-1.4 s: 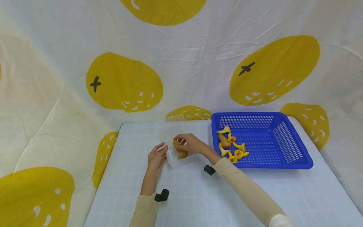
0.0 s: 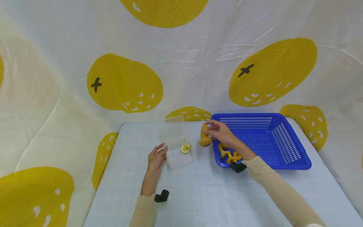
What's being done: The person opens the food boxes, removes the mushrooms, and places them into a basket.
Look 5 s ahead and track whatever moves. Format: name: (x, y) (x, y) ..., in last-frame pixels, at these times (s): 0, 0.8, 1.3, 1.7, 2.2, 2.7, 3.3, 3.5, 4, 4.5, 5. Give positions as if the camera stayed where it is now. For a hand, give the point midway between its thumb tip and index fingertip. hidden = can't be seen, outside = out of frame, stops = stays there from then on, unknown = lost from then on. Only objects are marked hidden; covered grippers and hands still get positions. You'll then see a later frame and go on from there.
brown thick-stemmed mushroom: (205, 136) (226, 131) (234, 129) (240, 131) (238, 137) stops
right hand: (204, 130) (226, 123) (234, 122) (238, 124) (236, 131) (235, 129) (228, 127) (225, 126) (213, 129) (199, 133) (185, 140)

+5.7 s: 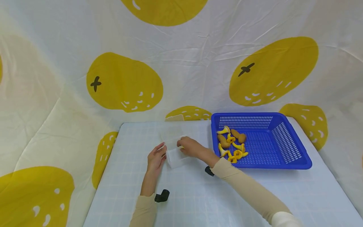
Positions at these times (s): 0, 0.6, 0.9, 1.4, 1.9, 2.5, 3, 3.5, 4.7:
yellow chanterelle mushroom: hidden hidden hidden (180, 148) (183, 143) (195, 135) (207, 131) (226, 130) hidden
right hand: (179, 149) (182, 150) (182, 150) (179, 148) (183, 144) (196, 136) (210, 132) (230, 131) unknown

